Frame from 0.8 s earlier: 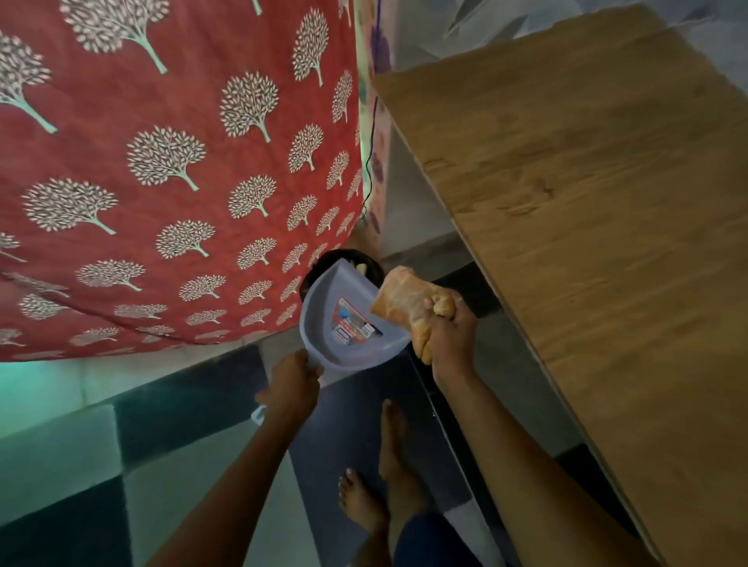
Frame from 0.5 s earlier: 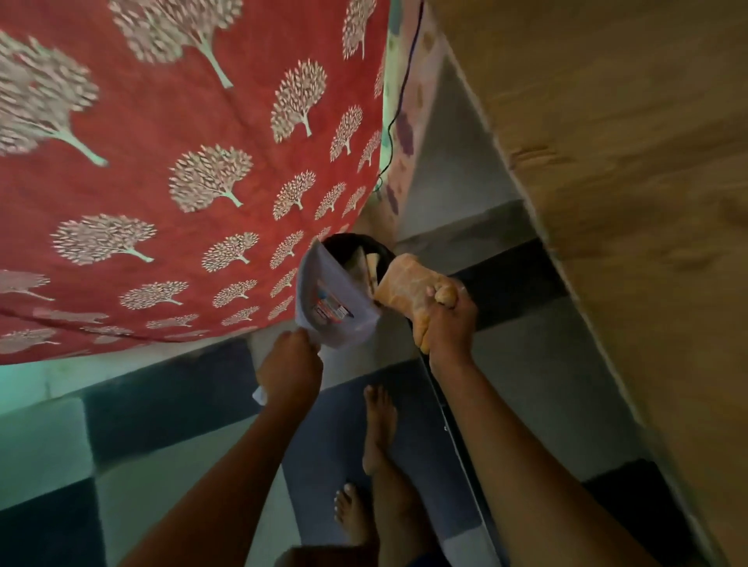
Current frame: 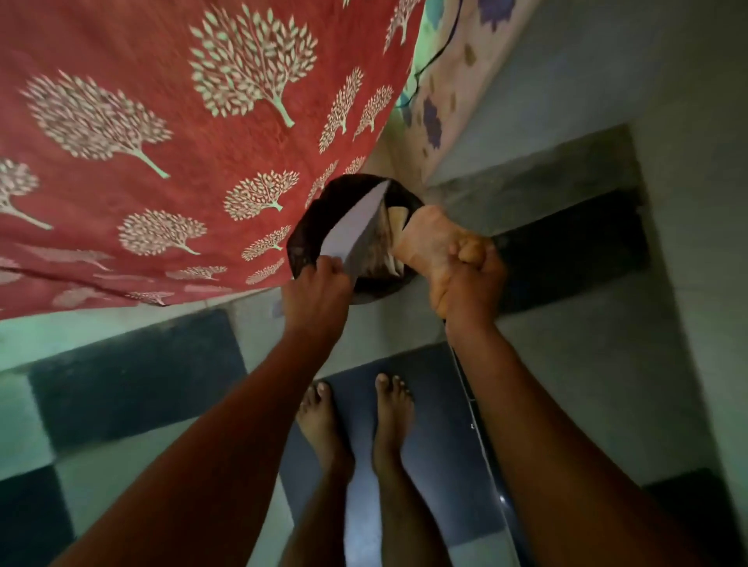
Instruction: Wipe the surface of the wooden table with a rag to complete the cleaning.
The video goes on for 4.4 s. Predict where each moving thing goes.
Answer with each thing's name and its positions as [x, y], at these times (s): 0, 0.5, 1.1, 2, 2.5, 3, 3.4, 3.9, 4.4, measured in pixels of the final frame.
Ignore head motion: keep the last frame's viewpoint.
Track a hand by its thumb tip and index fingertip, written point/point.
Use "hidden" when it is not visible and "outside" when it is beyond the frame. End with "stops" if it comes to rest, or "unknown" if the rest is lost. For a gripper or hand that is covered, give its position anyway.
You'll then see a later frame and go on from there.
lavender plastic dustpan: [352, 234] [330, 225] [360, 239] [372, 265] stops
orange rag: [439, 250] [438, 240] [411, 230] [398, 226] hidden hidden hidden hidden hidden
left hand: [324, 295]/[327, 274] [299, 299]/[300, 280] [322, 283]/[322, 271] [319, 165]/[369, 215] unknown
right hand: [451, 252]/[451, 244] [451, 235]/[458, 226] [422, 226]/[438, 218] [408, 237]/[393, 188] unknown

